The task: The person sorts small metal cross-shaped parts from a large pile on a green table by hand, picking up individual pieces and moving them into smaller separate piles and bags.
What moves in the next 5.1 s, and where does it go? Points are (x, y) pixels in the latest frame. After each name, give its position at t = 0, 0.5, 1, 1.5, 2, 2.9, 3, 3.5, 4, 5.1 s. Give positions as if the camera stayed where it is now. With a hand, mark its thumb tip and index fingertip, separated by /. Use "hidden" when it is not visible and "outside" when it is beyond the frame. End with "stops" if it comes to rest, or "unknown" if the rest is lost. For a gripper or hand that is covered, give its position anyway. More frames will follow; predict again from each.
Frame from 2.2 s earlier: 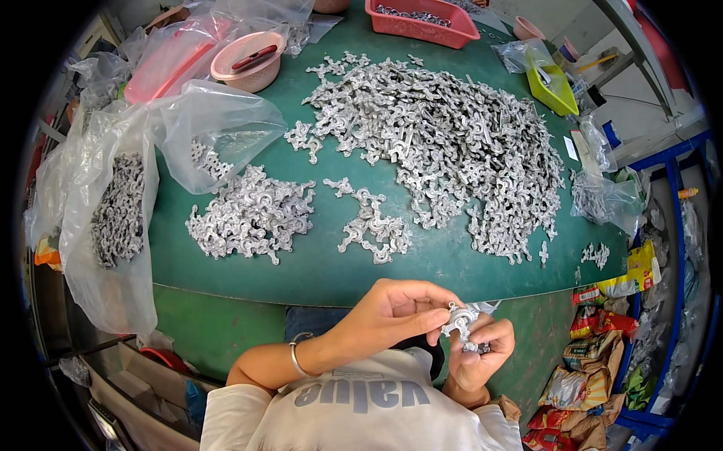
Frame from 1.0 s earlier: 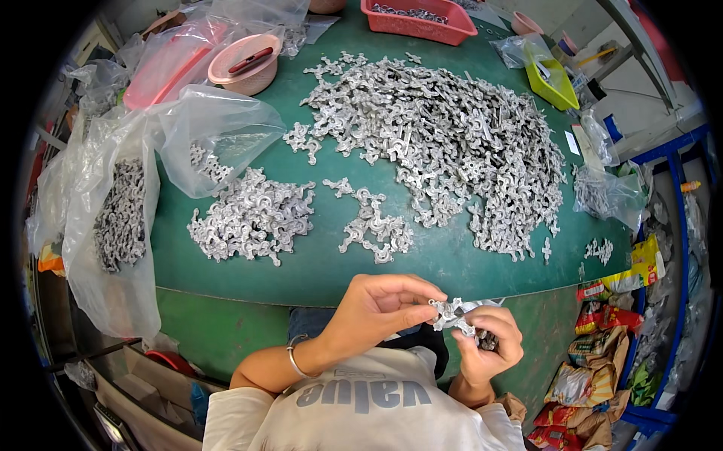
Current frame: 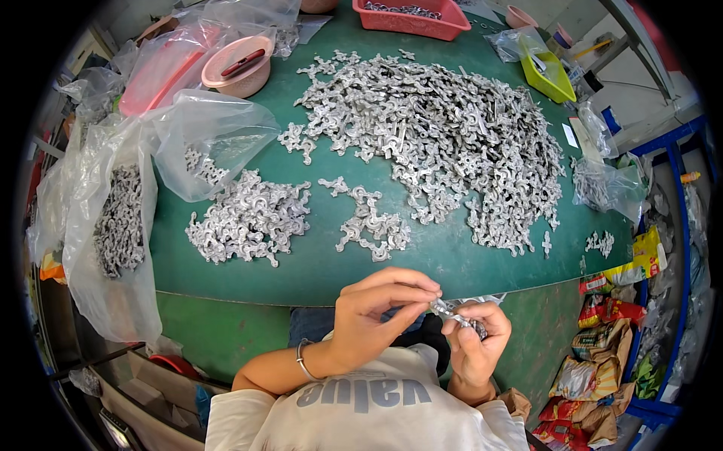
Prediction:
silver cross-shaped metal part: (450, 312) (450, 314) (446, 327) (442, 328) (442, 330) (441, 332) (442, 330) (441, 326) (438, 322) (430, 280)
small dark bunch of metal parts: (479, 330) (481, 331) (485, 340) (485, 340) (487, 343) (488, 340) (488, 338) (484, 344) (482, 341) (470, 300)
left hand: (421, 305)/(433, 295) (421, 310)/(432, 299) (441, 337)/(450, 322) (441, 338)/(449, 322) (442, 340)/(449, 324) (440, 346)/(452, 323) (439, 345)/(450, 322) (441, 340)/(450, 319) (443, 338)/(450, 307) (404, 296)/(413, 272)
right hand: (457, 329)/(457, 315) (460, 328)/(463, 317) (458, 330)/(464, 324) (456, 335)/(463, 326) (455, 334)/(462, 326) (455, 331)/(462, 322) (453, 330)/(462, 321) (445, 338)/(457, 328) (445, 332)/(458, 324) (446, 285)/(450, 279)

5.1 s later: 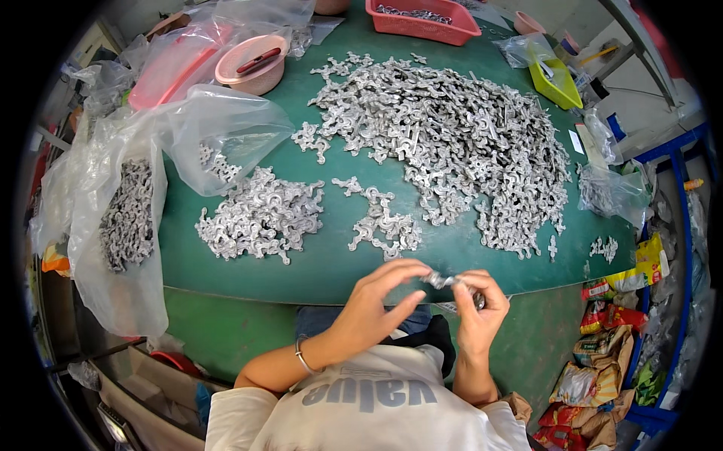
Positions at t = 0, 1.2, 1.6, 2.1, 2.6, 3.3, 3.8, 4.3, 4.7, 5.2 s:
silver cross-shaped metal part: (441, 280) (461, 242) (461, 242) (461, 242) (461, 242) (461, 242) (431, 250) hidden hidden hidden
silver cross-shaped metal part: (363, 231) (426, 271) (435, 287) (443, 294) (442, 290) (498, 272) hidden hidden hidden hidden
silver cross-shaped metal part: hidden hidden hidden hidden hidden hidden hidden (424, 236) (441, 260) (439, 290)
small dark bunch of metal parts: (479, 300) (467, 280) (474, 292) (478, 298) (472, 295) (490, 291) (493, 293) (473, 290) (454, 288) (471, 301)
left hand: (416, 295)/(425, 271) (406, 284)/(414, 267) (415, 308)/(419, 281) (416, 305)/(424, 272) (415, 298)/(432, 276) (441, 289)/(439, 253) (418, 267)/(423, 241) (307, 239)/(299, 210) (350, 266)/(342, 232) (417, 301)/(426, 281)
right hand: (456, 285)/(460, 279) (437, 272)/(441, 265) (445, 284)/(445, 271) (450, 289)/(451, 281) (455, 279)/(445, 275) (512, 261)/(499, 262) (501, 261)/(496, 259) (431, 241)/(436, 235) (459, 256)/(442, 276) (448, 293)/(441, 285)

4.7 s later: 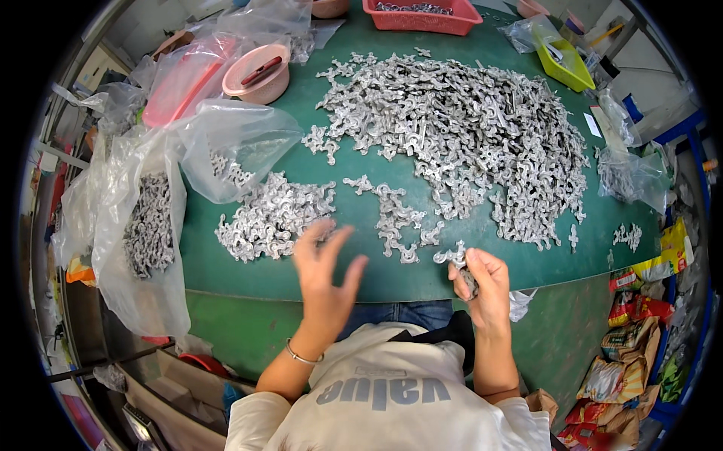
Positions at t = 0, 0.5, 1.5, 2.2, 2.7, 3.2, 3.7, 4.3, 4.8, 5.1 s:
silver cross-shaped metal part: (453, 255) (450, 286) (452, 290) (304, 236) hidden hidden hidden hidden hidden hidden
silver cross-shaped metal part: (430, 235) (430, 235) (430, 235) (447, 236) (438, 273) (441, 289) (445, 297) (448, 302) (278, 231) hidden
small dark bunch of metal parts: (468, 283) (484, 297) (489, 301) (470, 255) (468, 287) (479, 292) (466, 308) (466, 309) (440, 268) (437, 264)
left hand: (362, 264)/(350, 231) (426, 298)/(435, 277) (426, 309)/(431, 286) (320, 248)/(306, 229) (416, 289)/(416, 266) (422, 298)/(431, 286) (418, 298)/(426, 304) (423, 309)/(429, 313) (282, 227)/(282, 221) (278, 226)/(263, 216)
right hand: (472, 250)/(455, 271) (459, 289)/(453, 281) (469, 287)/(460, 275) (450, 241)/(453, 235) (451, 277)/(448, 275) (456, 282)/(451, 283) (461, 274)/(456, 296) (465, 274)/(457, 299) (420, 267)/(430, 251) (418, 261)/(428, 242)

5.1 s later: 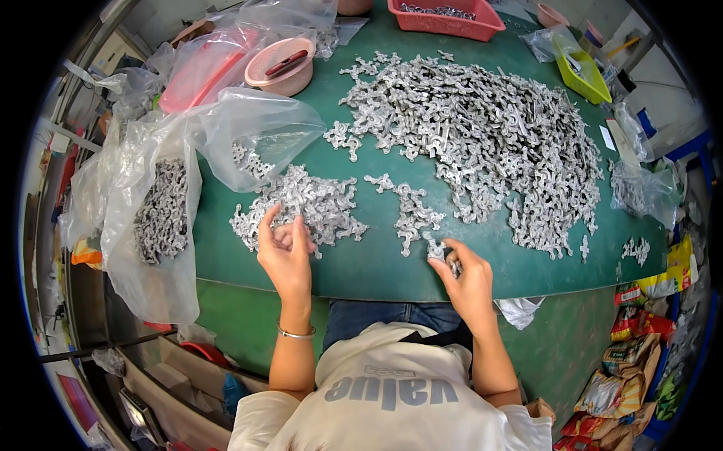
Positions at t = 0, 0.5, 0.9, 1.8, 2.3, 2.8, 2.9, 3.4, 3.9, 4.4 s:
silver cross-shaped metal part: (435, 248) (445, 262) (450, 296) (454, 305) (456, 304) (455, 305) (457, 305) (455, 305) (460, 308) (467, 310)
small dark bunch of metal parts: (454, 266) (459, 287) (466, 313) (490, 310) (492, 309) (494, 311) (493, 309) (473, 319) (476, 320) (481, 319)
left hand: (299, 218)/(283, 206) (340, 244)/(328, 216) (426, 299)/(434, 276) (429, 314)/(434, 293) (431, 318)/(433, 295) (424, 314)/(433, 302) (422, 310)/(432, 307) (418, 304)/(431, 313) (425, 311)/(436, 318) (437, 328)/(445, 326)
right hand: (436, 262)/(447, 244) (460, 255)/(435, 279) (462, 287)/(449, 296) (472, 295)/(462, 283) (477, 296)/(463, 284) (474, 299)/(461, 297) (473, 297)/(463, 297) (474, 294)/(466, 297) (479, 292)/(468, 296) (482, 289)/(469, 296)

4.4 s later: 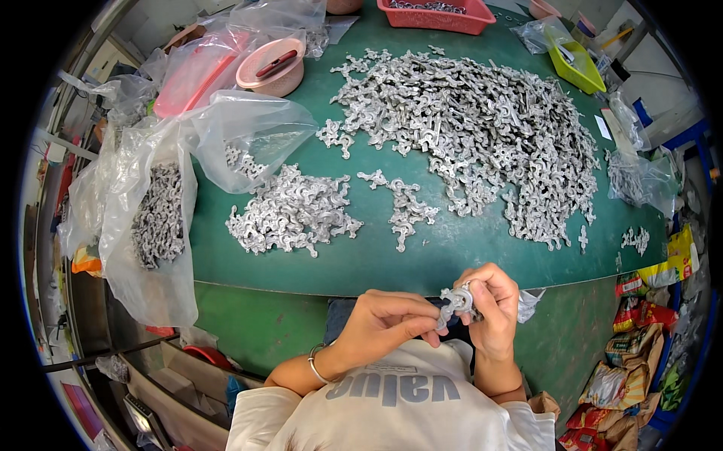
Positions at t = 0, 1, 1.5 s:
silver cross-shaped metal part: (456, 302) (581, 241) hidden
left hand: (431, 322)/(439, 320) (424, 274)/(424, 241) (408, 237)/(412, 201)
right hand: (475, 282)/(463, 290) (596, 246)/(589, 246) (614, 232)/(614, 230)

